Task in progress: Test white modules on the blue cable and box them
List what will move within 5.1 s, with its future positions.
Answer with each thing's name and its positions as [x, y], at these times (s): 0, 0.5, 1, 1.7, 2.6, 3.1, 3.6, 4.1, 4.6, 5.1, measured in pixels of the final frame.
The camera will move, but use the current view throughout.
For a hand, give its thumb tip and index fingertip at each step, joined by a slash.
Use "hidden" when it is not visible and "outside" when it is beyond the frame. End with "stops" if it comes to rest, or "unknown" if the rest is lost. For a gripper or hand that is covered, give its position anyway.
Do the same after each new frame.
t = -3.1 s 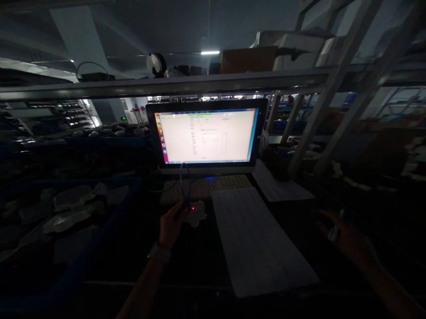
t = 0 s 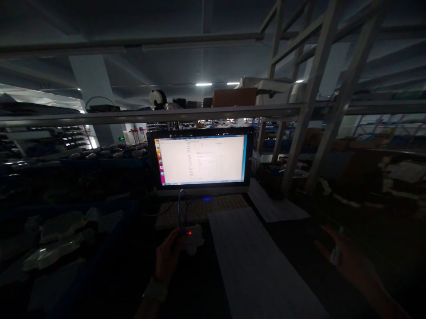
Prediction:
blue cable: [180, 209] [180, 209] [147, 212] stops
white pen: [337, 246] [338, 246] [340, 246] [292, 223] [282, 209] [283, 209] [280, 209] [279, 209] [277, 209] [276, 208]
left hand: [184, 238]/[182, 230] [183, 237]/[182, 229] [166, 232]/[160, 228] stops
right hand: [318, 243]/[319, 228] [318, 242]/[320, 228] [318, 239]/[319, 226] [283, 214]/[288, 218] [302, 212]/[285, 209] [308, 212]/[282, 205] [302, 210]/[281, 208] [303, 210]/[282, 210] [276, 213]/[277, 206] [276, 213]/[275, 208]

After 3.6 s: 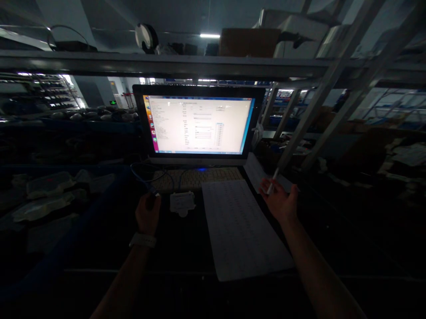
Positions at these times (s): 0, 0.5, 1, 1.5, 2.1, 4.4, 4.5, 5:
white pen: [272, 182] [272, 181] [270, 182] [269, 181] [268, 181] [268, 190] [269, 194] [271, 209]
right hand: [295, 183]/[274, 181] [296, 183]/[274, 182] [268, 185]/[270, 179] [268, 185]/[268, 181] [290, 182]/[272, 179] [262, 190]/[265, 196] [261, 194]/[265, 201] [280, 200]/[284, 206]

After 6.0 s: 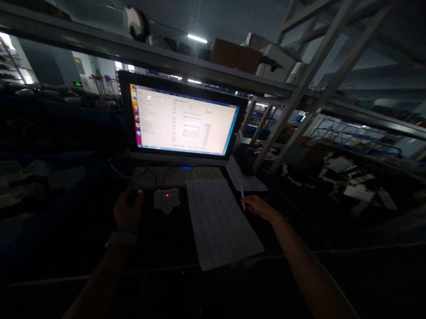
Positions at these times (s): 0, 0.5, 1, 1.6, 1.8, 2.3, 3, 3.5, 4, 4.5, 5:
printed paper sheet: [219, 221] [219, 221] [213, 232] [219, 250] [216, 242] [219, 240] [219, 240] [227, 233] [217, 225] stops
yellow marker: hidden hidden hidden [202, 188] [202, 188] [198, 189] [284, 255] [287, 270] [266, 228] [222, 202] [219, 203]
right hand: [239, 198]/[245, 207] [240, 201]/[243, 204] [210, 217]/[213, 199] [215, 238]/[218, 214] [214, 217]/[215, 202] [208, 187]/[205, 189] [267, 246]/[276, 243] [266, 252]/[279, 252] [253, 220]/[258, 215] [208, 205]/[213, 208] [207, 208]/[214, 211]

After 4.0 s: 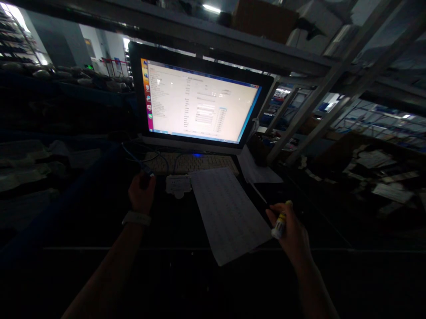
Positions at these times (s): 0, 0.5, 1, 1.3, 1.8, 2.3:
yellow marker: [282, 221] [234, 191] [231, 192] [235, 190] [232, 191] [237, 187]
right hand: [267, 211]/[272, 206] [218, 192]/[224, 196] [218, 196]/[225, 199] [219, 194]/[226, 198] [218, 196]/[224, 199] [223, 188]/[228, 194]

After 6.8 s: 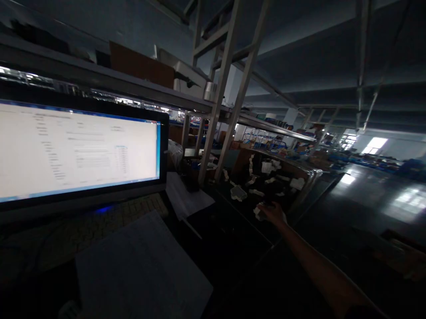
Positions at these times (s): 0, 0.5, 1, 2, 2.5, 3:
white plastic module: hidden [205, 236] outside outside outside outside

